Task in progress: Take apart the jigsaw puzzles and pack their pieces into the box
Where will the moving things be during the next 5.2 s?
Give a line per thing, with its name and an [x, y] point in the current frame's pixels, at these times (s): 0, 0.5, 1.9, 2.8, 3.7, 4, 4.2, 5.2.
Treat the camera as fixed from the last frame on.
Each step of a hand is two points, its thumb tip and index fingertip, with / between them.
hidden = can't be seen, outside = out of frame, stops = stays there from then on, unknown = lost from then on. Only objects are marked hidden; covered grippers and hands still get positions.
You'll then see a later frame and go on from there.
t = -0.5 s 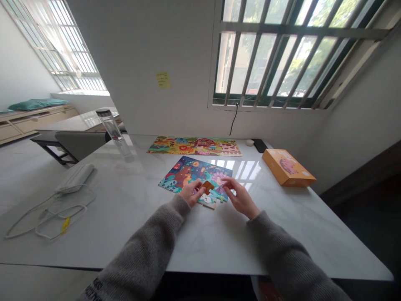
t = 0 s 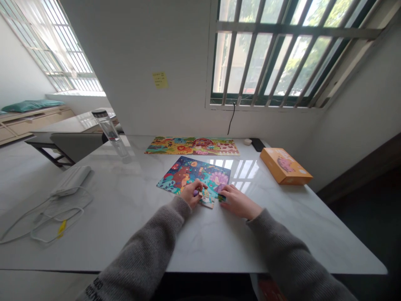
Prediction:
stack of jigsaw pieces: [199, 191] [204, 195] [204, 189] [207, 188] [210, 189] [210, 186] [211, 190] [200, 196]
left hand: [200, 196]/[200, 192] [203, 199]/[205, 197] [203, 192]/[204, 188] [209, 188]/[205, 184] [209, 189]/[206, 187] [207, 187]/[206, 181] [209, 189]/[210, 185] [200, 197]/[202, 195]
right hand: [222, 204]/[217, 198] [220, 201]/[217, 195] [216, 195]/[206, 187] [217, 195]/[208, 187] [217, 190]/[214, 183] [223, 185]/[221, 181] [218, 189]/[219, 186] [225, 179]/[224, 175]

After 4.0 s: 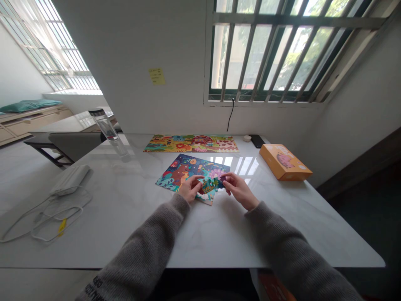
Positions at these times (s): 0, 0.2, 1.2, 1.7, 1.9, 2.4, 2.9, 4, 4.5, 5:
blue jigsaw puzzle: [192, 171] [192, 171] [193, 175] [192, 179] [194, 183] [198, 184] [198, 180] stops
stack of jigsaw pieces: [209, 183] [210, 187] [199, 193] [189, 201] [182, 200] [188, 197] [191, 197] [197, 187] stops
left hand: [206, 184]/[205, 178] [208, 186]/[209, 182] [199, 194]/[201, 192] [188, 203]/[191, 201] [181, 202]/[183, 200] [187, 197]/[189, 195] [191, 197]/[191, 195] [201, 186]/[203, 183] [195, 188]/[196, 186] [195, 193]/[197, 191]
right hand: [222, 181]/[220, 178] [217, 185]/[217, 182] [224, 176]/[223, 172] [223, 193]/[224, 186] [226, 209]/[224, 199] [213, 224]/[210, 217] [204, 220]/[200, 215] [205, 187]/[195, 178] [210, 184]/[209, 184] [208, 188]/[205, 187]

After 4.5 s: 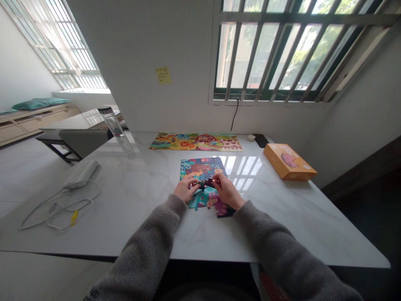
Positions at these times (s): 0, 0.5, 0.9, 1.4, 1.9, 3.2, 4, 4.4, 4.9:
right hand: [214, 182]/[213, 181] [212, 185]/[209, 184] [208, 188]/[204, 186] [221, 212]/[218, 207] [221, 209]/[217, 210] [211, 186]/[204, 180] [236, 208]/[229, 201] [235, 212]/[229, 209] [224, 184]/[217, 183]

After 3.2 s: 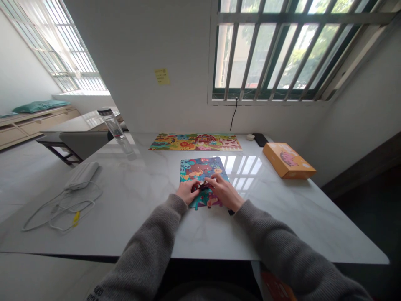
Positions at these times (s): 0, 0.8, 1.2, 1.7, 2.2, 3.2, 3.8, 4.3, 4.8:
right hand: [211, 186]/[204, 180] [237, 207]/[229, 200] [235, 211]/[229, 209] [224, 184]/[217, 182] [211, 193]/[198, 182] [232, 188]/[228, 186] [233, 202]/[226, 199] [232, 179]/[232, 178] [212, 180]/[213, 182]

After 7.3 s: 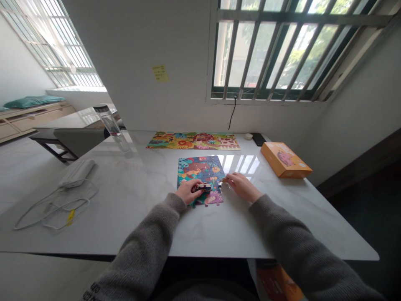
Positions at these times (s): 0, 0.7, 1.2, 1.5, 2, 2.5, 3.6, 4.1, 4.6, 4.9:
right hand: [228, 180]/[226, 182] [212, 183]/[211, 184] [209, 187]/[208, 185] [218, 198]/[216, 193] [217, 201]/[214, 200] [220, 188]/[215, 187] [211, 188]/[202, 184] [212, 190]/[207, 186] [207, 203]/[205, 200] [206, 203]/[205, 201]

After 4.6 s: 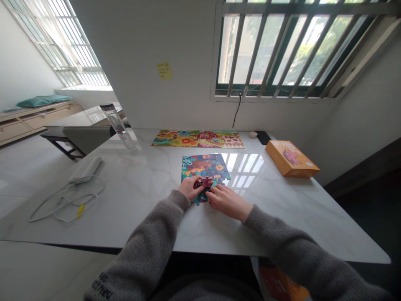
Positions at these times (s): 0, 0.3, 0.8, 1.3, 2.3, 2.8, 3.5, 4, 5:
orange-backed jigsaw piece: hidden hidden hidden [214, 202] [214, 202] [214, 202] [211, 203] [201, 182] hidden
left hand: [208, 185]/[205, 183] [208, 185]/[205, 183] [205, 184]/[204, 183] [207, 185]/[205, 183] [203, 187]/[203, 181] [200, 188]/[201, 181] [202, 186]/[201, 181] [199, 189]/[201, 182] [203, 187]/[202, 179]
right hand: [211, 201]/[209, 198] [210, 201]/[209, 199] [211, 194]/[203, 187] [219, 181]/[220, 182] [209, 181]/[207, 180] [208, 182]/[205, 180] [209, 207]/[216, 201] [207, 188]/[206, 191] [211, 185]/[207, 183]

